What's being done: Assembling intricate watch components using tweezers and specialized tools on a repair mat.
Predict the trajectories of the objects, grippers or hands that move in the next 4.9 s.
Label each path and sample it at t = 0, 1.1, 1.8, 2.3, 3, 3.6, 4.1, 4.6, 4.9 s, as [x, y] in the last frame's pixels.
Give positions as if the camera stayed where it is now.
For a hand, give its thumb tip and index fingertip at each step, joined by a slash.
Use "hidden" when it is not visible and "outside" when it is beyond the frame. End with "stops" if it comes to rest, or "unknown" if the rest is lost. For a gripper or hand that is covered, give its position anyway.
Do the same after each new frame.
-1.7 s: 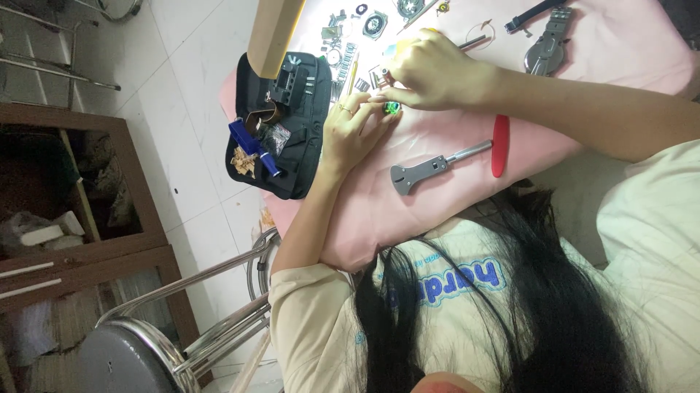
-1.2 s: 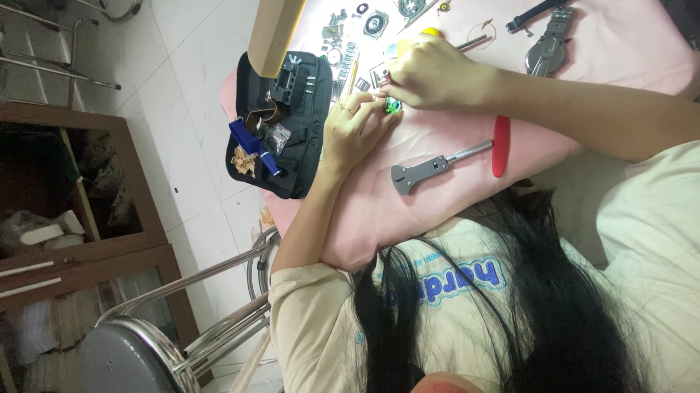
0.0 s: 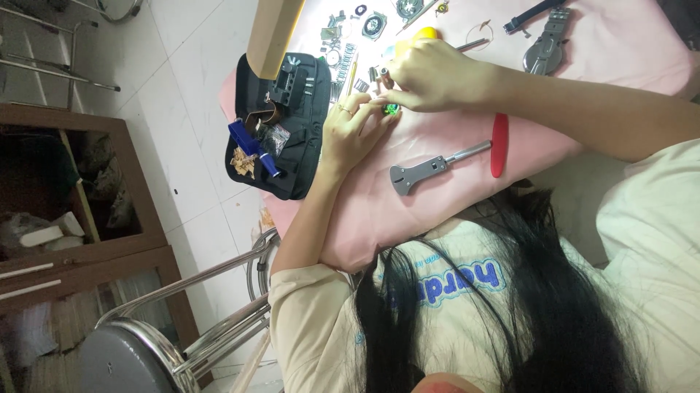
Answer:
right hand: [385, 93]/[406, 81] [385, 91]/[408, 81] [404, 91]/[406, 86] [382, 96]/[408, 80] [377, 88]/[389, 71] [387, 72]/[388, 65] [390, 80]/[397, 68] [386, 77]/[400, 79] [390, 82]/[396, 78]

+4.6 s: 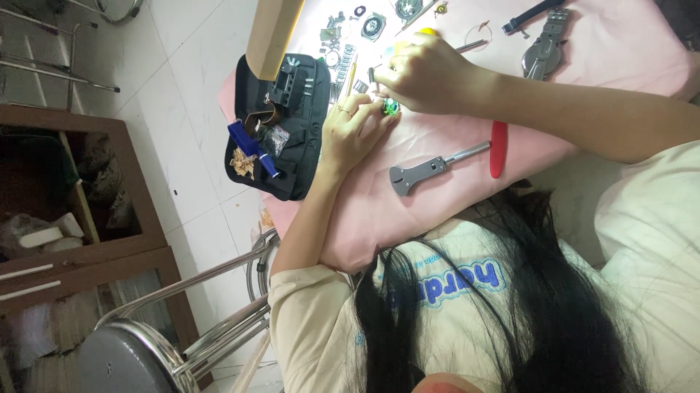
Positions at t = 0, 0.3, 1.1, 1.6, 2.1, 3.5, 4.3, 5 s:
right hand: [386, 78]/[400, 80] [390, 83]/[396, 79] [394, 83]/[397, 79] [400, 85]/[398, 88] [399, 92]/[388, 87] [395, 92]/[395, 90] [396, 88]/[396, 86] [395, 92]/[349, 78]

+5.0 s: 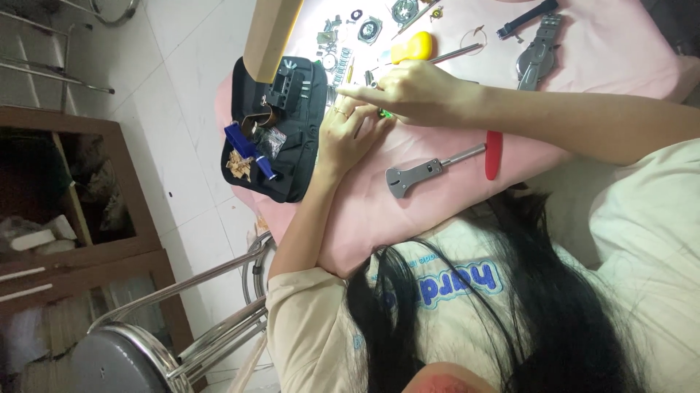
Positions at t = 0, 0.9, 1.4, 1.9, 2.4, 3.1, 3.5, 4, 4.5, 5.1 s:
right hand: [390, 98]/[344, 85] [378, 100]/[333, 66] [371, 97]/[343, 69] [370, 87]/[390, 88] [375, 83]/[392, 72] [386, 95]/[389, 92] stops

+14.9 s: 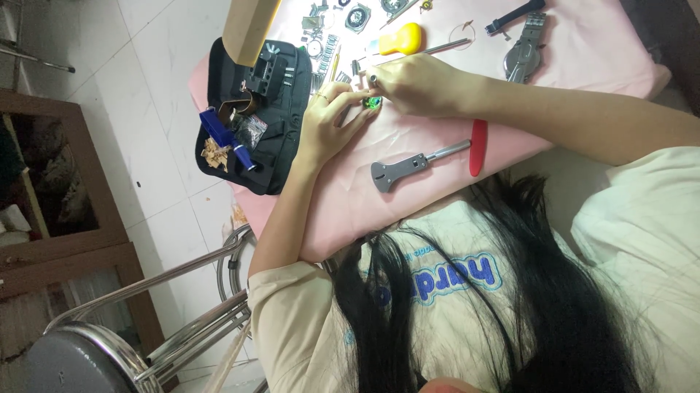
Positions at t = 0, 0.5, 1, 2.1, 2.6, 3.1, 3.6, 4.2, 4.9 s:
small precision screwdriver: [373, 83] [382, 75] [372, 81] [380, 76] [379, 76] [377, 74] [376, 80] [380, 70] [377, 75]

